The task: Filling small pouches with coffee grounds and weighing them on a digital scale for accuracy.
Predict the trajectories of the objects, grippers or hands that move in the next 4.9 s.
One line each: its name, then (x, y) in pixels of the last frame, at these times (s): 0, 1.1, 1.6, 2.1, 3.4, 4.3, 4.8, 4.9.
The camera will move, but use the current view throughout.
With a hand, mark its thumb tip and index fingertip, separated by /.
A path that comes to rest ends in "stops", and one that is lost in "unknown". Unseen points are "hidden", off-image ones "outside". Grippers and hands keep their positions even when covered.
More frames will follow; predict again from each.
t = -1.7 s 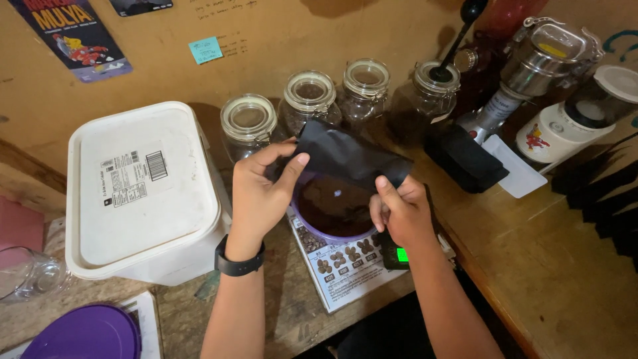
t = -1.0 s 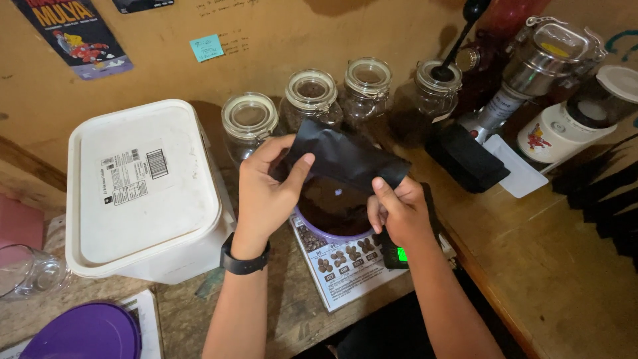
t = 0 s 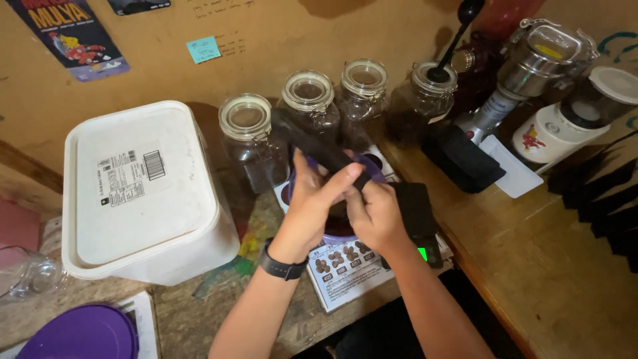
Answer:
black coffee pouch: (319, 150) (279, 133) (276, 130) (274, 129) (274, 128) (275, 132) (288, 142) (293, 144)
metal spoon: hidden (359, 207) (348, 206) hidden (351, 206) (359, 199) (384, 183) (385, 182)
left hand: (355, 167)/(312, 140) (326, 151)/(285, 122) (322, 153)/(272, 113) (320, 152)/(266, 110) (319, 153)/(258, 114) (319, 148)/(274, 120) (334, 147)/(300, 135) (340, 150)/(304, 137)
right hand: (351, 184)/(337, 189) (364, 218)/(370, 204) (357, 218)/(356, 209) (366, 176)/(374, 195) (357, 201)/(358, 209) (375, 198)/(368, 192) (411, 187)/(401, 181) (413, 186)/(404, 180)

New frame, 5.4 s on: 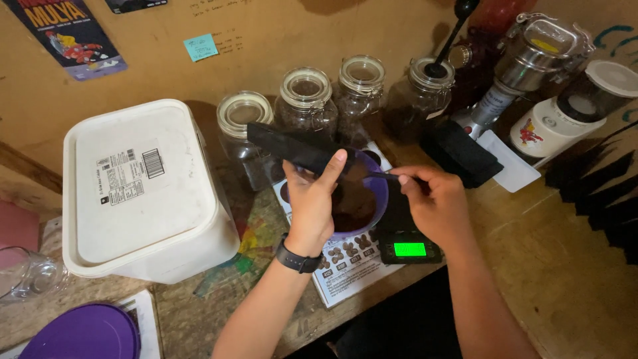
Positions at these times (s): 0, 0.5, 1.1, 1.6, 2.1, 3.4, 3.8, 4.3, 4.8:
black coffee pouch: (299, 150) (307, 161) (291, 159) (286, 157) (283, 156) (287, 161) (289, 161) (294, 164) (308, 170)
metal spoon: (379, 175) (359, 170) (399, 157) hidden hidden (381, 181) (384, 190) (390, 181) (364, 174)
left hand: (345, 150)/(303, 136) (339, 153)/(321, 153) (319, 154)/(307, 156) (310, 149)/(297, 163) (307, 142)/(300, 144) (316, 151)/(302, 156) (318, 152)/(300, 154) (323, 149)/(309, 154) (335, 159)/(327, 163)
right hand: (403, 178)/(392, 173) (374, 174)/(362, 172) (439, 167)/(425, 161) (377, 185)/(376, 194) (370, 211)/(368, 213) (395, 185)/(392, 181) (402, 197)/(398, 194) (412, 190)/(408, 185) (382, 179)/(375, 179)

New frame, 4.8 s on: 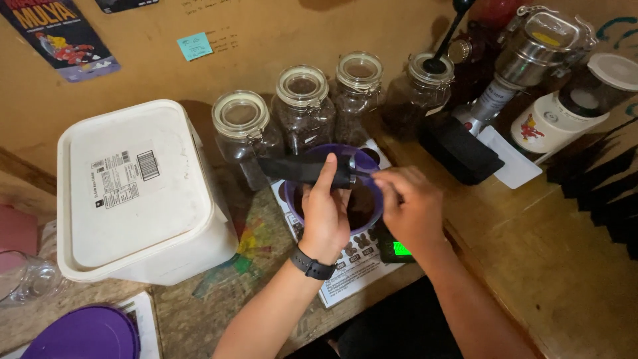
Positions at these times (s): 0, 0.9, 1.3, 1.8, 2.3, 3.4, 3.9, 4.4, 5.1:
black coffee pouch: (306, 170) (290, 164) (286, 161) (285, 160) (281, 159) (304, 169) (299, 168) (306, 169) (342, 172)
metal spoon: (363, 174) (374, 164) (361, 182) (348, 201) (367, 194) (362, 169) (387, 178) (364, 198) hidden
left hand: (333, 159)/(326, 162) (318, 152)/(309, 156) (311, 151)/(302, 154) (310, 153)/(300, 152) (307, 146)/(296, 145) (329, 156)/(326, 157) (321, 167)/(320, 165) (328, 163)/(329, 163) (330, 151)/(354, 179)
right hand: (381, 179)/(374, 178) (397, 173)/(386, 173) (365, 178)/(365, 190) (356, 200)/(352, 201) (388, 201)/(385, 196) (394, 188)/(375, 183) (414, 189)/(407, 189) (365, 198)/(363, 192) (380, 180)/(375, 180)

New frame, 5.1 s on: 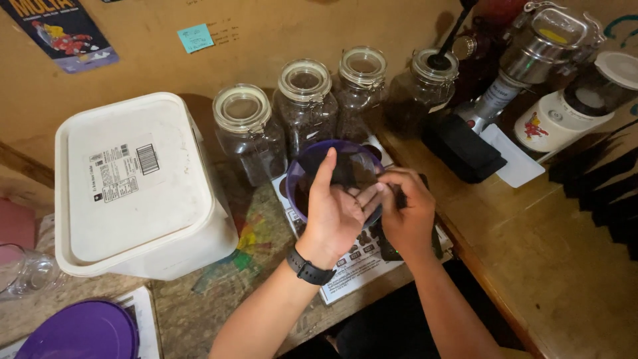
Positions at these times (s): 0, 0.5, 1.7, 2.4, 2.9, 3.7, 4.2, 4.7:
black coffee pouch: (344, 170) (345, 168) (367, 166) (366, 164) (365, 165) (387, 156) (386, 159) (385, 161)
left hand: (333, 148)/(355, 176) (312, 146)/(349, 169) (330, 187)/(347, 159) (344, 159)/(347, 159) (343, 158)/(345, 155) (329, 180)/(351, 161) (332, 171)/(341, 160) (335, 183)/(351, 161)
right hand: (382, 177)/(378, 178) (385, 169)/(382, 174) (414, 156)/(411, 159) (405, 158)/(405, 154) (388, 166)/(394, 168) (414, 160)/(419, 166) stops

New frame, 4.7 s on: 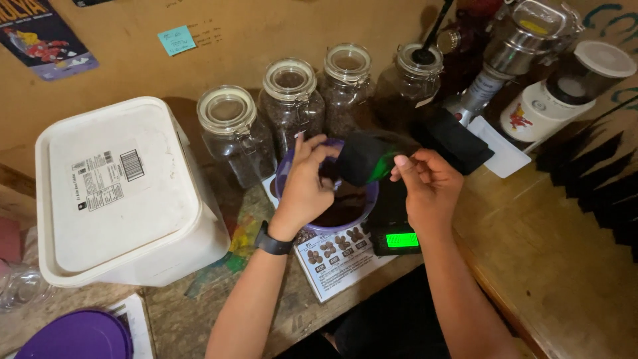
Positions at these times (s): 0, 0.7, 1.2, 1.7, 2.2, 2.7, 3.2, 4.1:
black coffee pouch: (372, 158) (391, 162) (422, 167) (408, 182) stops
left hand: (324, 181)/(338, 158) (354, 171)/(360, 167) (328, 184)/(359, 172) (347, 180)/(364, 168) (348, 178)/(359, 165) (353, 179)/(355, 165) (348, 173)/(348, 162) (344, 170)/(349, 165)
right hand: (399, 158)/(405, 162) (405, 177)/(410, 178) (440, 185)/(442, 186) (421, 194)/(427, 191) (433, 219)/(454, 210) (263, 327)/(264, 312) (253, 358)/(256, 326) outside

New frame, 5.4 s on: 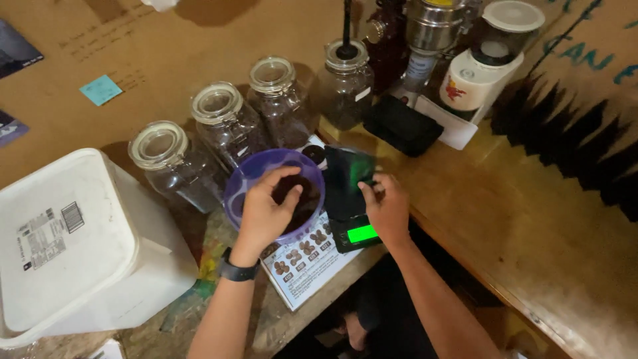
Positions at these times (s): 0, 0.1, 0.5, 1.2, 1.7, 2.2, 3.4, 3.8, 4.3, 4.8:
black coffee pouch: (349, 179) (348, 180) (318, 185) (266, 185) (248, 175) (239, 174) (234, 172) (247, 175) (274, 175) (268, 175)
metal spoon: hidden hidden hidden hidden hidden hidden (297, 190) (299, 177) stops
left hand: (297, 188)/(300, 170) (301, 189)/(302, 168) (348, 220)/(277, 150) (283, 195)/(237, 142) (270, 183)/(223, 137) (254, 180)/(215, 136) (244, 182)/(207, 137) (254, 190)/(223, 139) (277, 199)/(258, 146) (266, 193)/(249, 143)
right hand: (357, 184)/(370, 182) (357, 185)/(370, 185) (338, 216)/(348, 189) (294, 192)/(295, 198) (294, 188)/(294, 178) (305, 203)/(313, 206) (326, 189)/(311, 190) (330, 186)/(323, 181) (284, 181)/(276, 184) (310, 177)/(306, 176)

